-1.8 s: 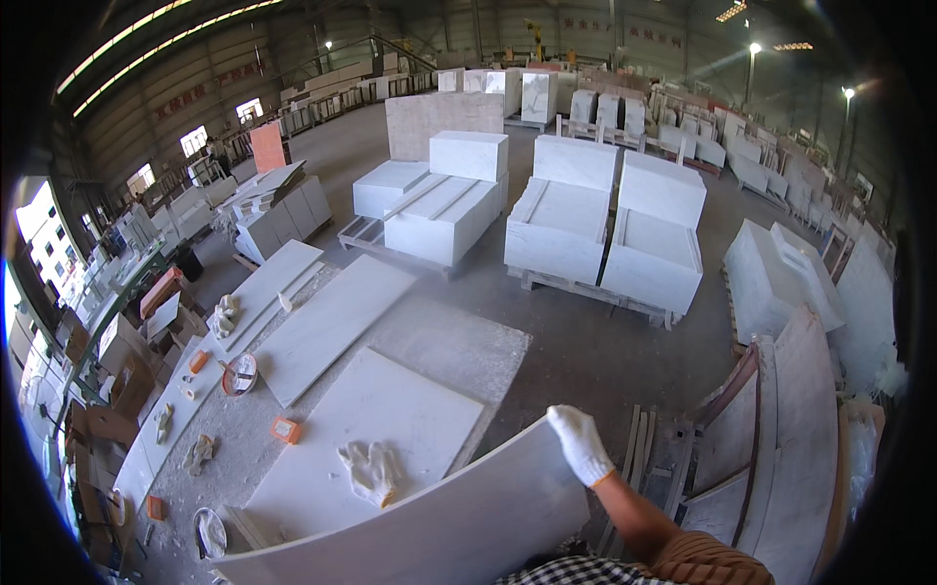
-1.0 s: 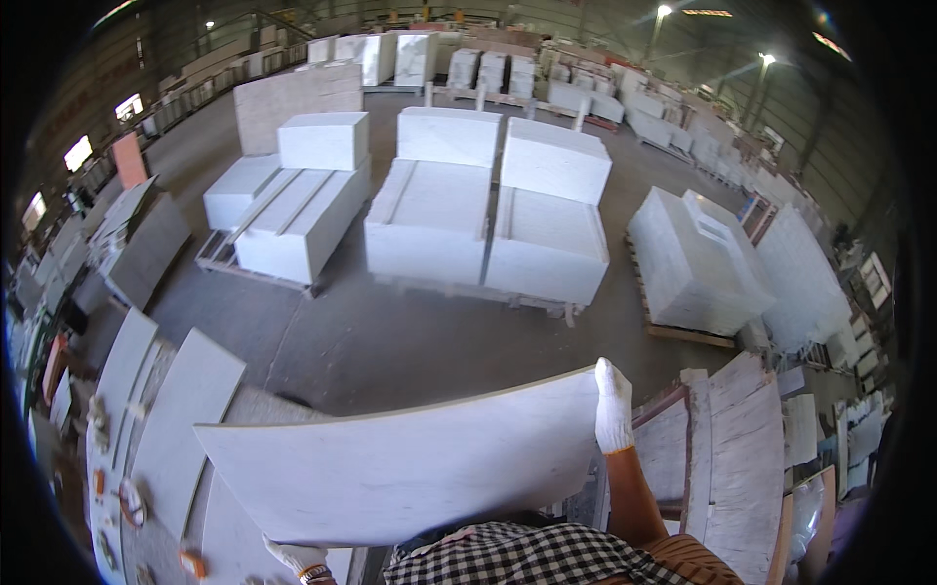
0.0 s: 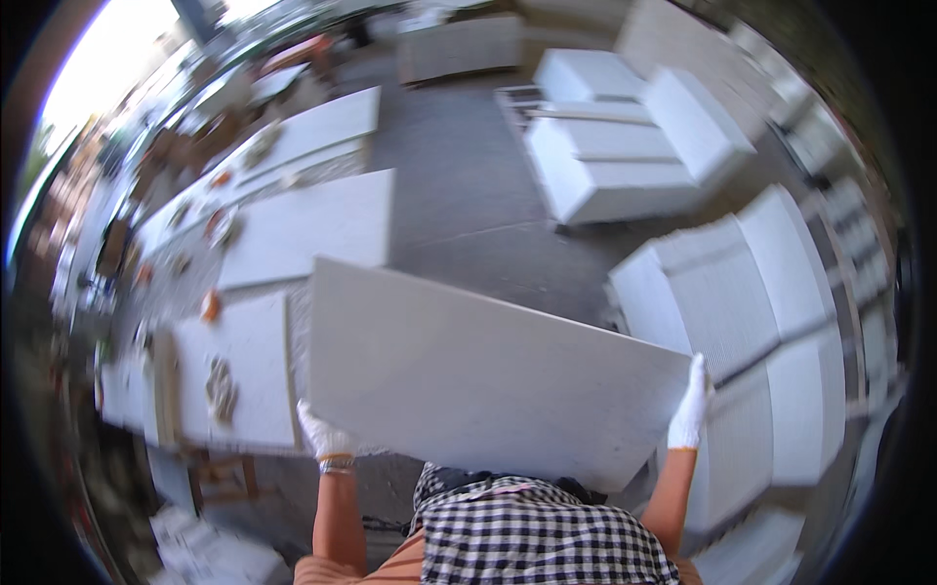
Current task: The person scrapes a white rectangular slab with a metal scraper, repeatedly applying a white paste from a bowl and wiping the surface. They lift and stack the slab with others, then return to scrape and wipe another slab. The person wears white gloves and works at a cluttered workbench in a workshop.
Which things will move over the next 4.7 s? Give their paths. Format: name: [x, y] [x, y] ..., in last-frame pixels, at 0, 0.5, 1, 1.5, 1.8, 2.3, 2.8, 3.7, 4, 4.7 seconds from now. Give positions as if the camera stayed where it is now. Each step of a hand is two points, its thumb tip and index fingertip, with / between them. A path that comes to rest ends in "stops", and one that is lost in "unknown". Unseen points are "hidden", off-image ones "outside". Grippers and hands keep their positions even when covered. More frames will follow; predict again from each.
white marble slab: [490, 383] [497, 274] [508, 253] [508, 237] [492, 209] [452, 204] [422, 202] [421, 202] [419, 201] [428, 179]
left hand: [299, 398]/[322, 381] [353, 328]/[380, 313] [377, 309]/[399, 299] [383, 286]/[405, 280] [372, 253]/[392, 247] [346, 245]/[360, 269] [323, 244]/[340, 263] [321, 238]/[341, 272] [318, 241]/[341, 269] [309, 261]/[342, 278]
right hand: [700, 356]/[686, 356] [673, 209]/[669, 221] [636, 189]/[638, 206] [634, 181]/[637, 197] [633, 163]/[632, 179] [580, 144]/[580, 157] [545, 138]/[551, 147] [542, 139]/[549, 148] [540, 138]/[546, 147] [558, 101]/[556, 115]

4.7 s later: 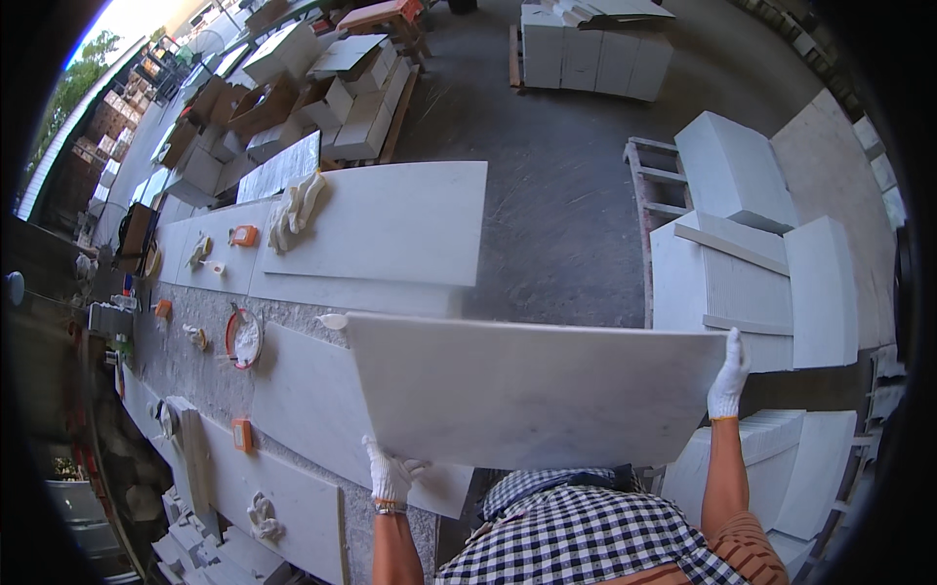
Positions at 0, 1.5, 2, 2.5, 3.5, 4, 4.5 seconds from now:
white marble slab: [534, 395] [712, 415] [745, 343] [749, 321] [767, 310] [761, 307] [782, 295]
left hand: [362, 437]/[398, 434] [597, 299]/[617, 315] [698, 235]/[701, 241] [686, 249]/[682, 257] [730, 275]/[725, 286] [750, 268]/[745, 271] [781, 251]/[776, 256]
right hand: [737, 333]/[722, 340] [795, 467]/[780, 455] [774, 463]/[775, 465] [780, 421]/[787, 423] [788, 405]/[779, 398] [765, 407]/[755, 409] [776, 394]/[771, 392]

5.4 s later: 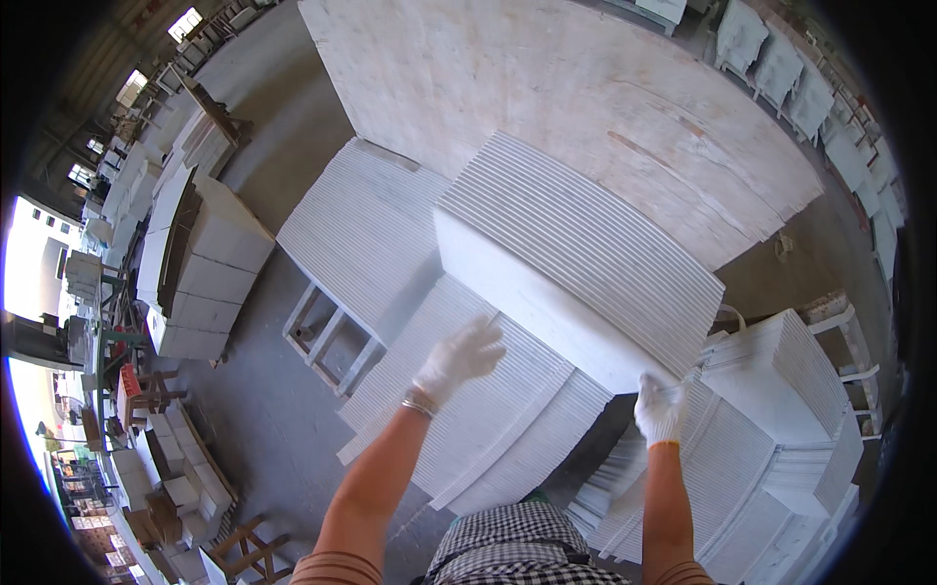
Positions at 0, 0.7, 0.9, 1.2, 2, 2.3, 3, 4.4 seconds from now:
left hand: [466, 334]/[482, 325] [403, 521]/[407, 519] [391, 531]/[392, 530] [393, 537]/[393, 531] [506, 578]/[503, 570] outside/[544, 584] [652, 569]/[650, 566] [751, 494]/[738, 489]
right hand: [687, 378]/[655, 375] [570, 544]/[585, 534] [540, 582]/[554, 575] outside/[564, 580] outside outside outside [817, 514]/[814, 512]

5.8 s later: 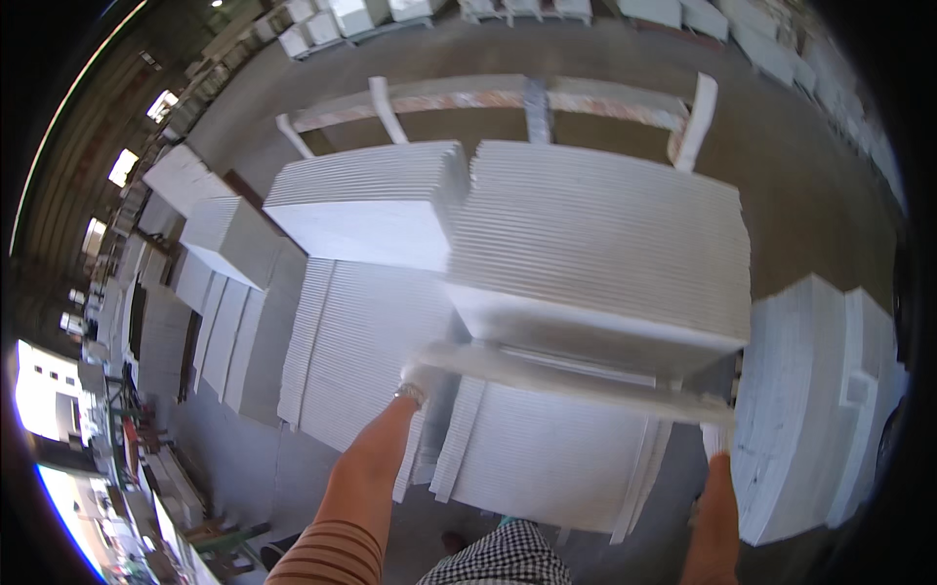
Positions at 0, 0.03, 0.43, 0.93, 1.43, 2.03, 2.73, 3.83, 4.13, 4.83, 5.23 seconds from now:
white marble slab: [571, 383] [566, 391] [423, 543] outside outside outside outside outside outside outside outside
left hand: [451, 369]/[450, 362] [451, 375]/[448, 368] [373, 535]/[367, 525] outside outside outside unknown
right hand: [703, 408]/[702, 401] [699, 419]/[702, 412] [668, 502]/[675, 492] [415, 557]/[422, 536] outside/[250, 584] outside outside outside outside outside outside

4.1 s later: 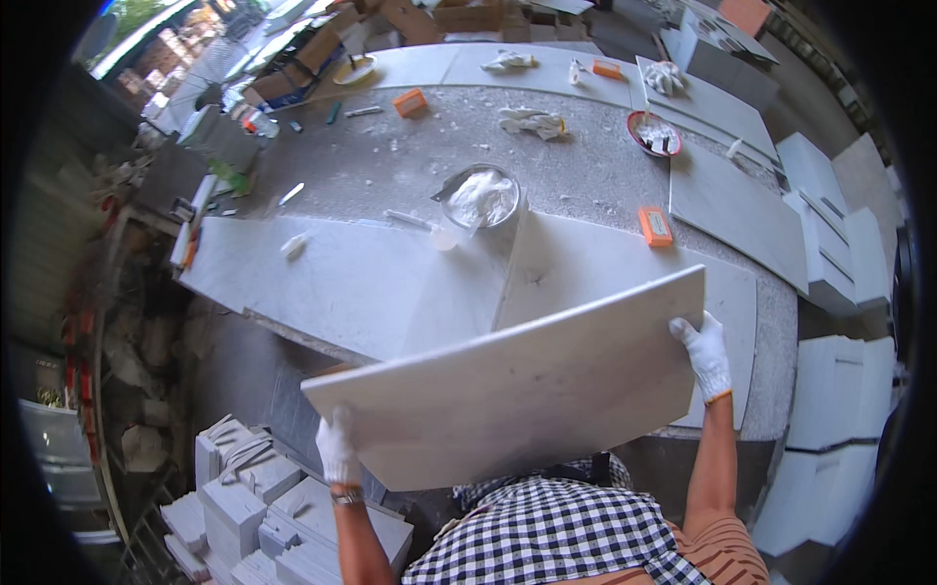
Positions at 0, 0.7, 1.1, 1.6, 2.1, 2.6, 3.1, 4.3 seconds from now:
white marble slab: [520, 388] [465, 363] [476, 362] [475, 358] [476, 359] [457, 363] [485, 351] [487, 355]
loose white work glove: [664, 349] [664, 349] [669, 340] [664, 350] [667, 352] [581, 324] [397, 370] [445, 360]
left hand: [337, 406]/[343, 405] [333, 301]/[335, 306] [323, 340]/[310, 338] [323, 345]/[316, 348] [317, 336]/[315, 365] [312, 341]/[314, 375] [310, 338]/[314, 368] [294, 331]/[303, 353]
right hand: [669, 325]/[674, 312] [615, 360]/[626, 386] [660, 352]/[677, 349] [673, 349]/[686, 344] [664, 367]/[672, 361] [559, 333]/[591, 299] [391, 376]/[391, 350] [439, 395]/[432, 353]

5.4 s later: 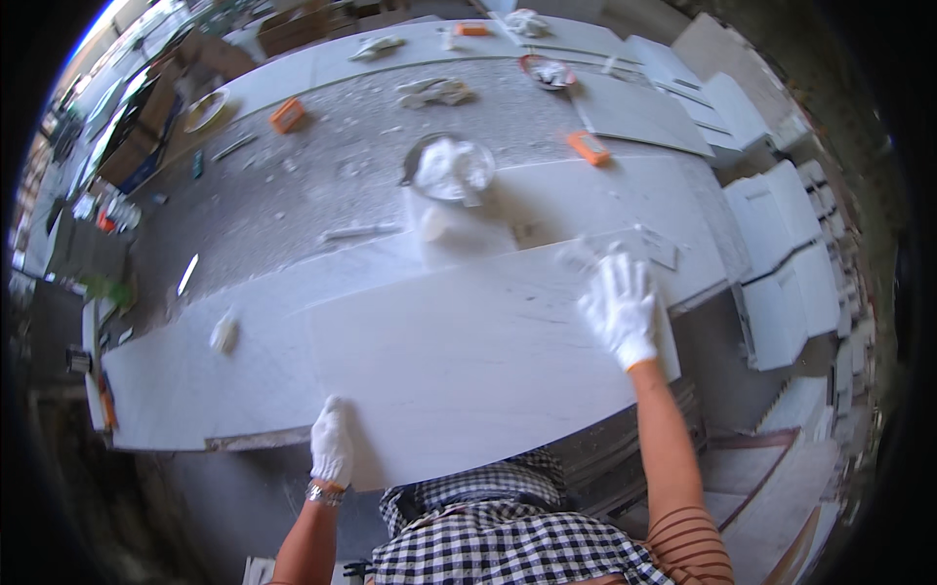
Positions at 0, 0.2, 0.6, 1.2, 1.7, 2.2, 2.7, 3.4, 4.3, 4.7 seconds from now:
white marble slab: [483, 358] [475, 361] [483, 359] [468, 366] [468, 366] [493, 363] [510, 354] [502, 346] [490, 351] [489, 356]
loose white work glove: [597, 271] [619, 230] [355, 291] [619, 281] [343, 409] [464, 431] [700, 343] [667, 242] stops
left hand: [333, 404]/[343, 400] [347, 408]/[353, 401] [355, 404]/[367, 394] [326, 436]/[348, 425] [263, 421]/[288, 404] [288, 415]/[306, 403] [308, 407]/[306, 397] [303, 393]/[317, 396] [296, 376]/[301, 373] [297, 381]/[311, 381]
right hand: [585, 301]/[610, 260] [596, 252]/[625, 225] [351, 340]/[353, 281] [603, 298]/[628, 273] [377, 451]/[364, 407] [490, 456]/[477, 418] [699, 356]/[702, 348] [645, 305]/[655, 302] [556, 323]/[589, 283] [505, 391]/[525, 345]

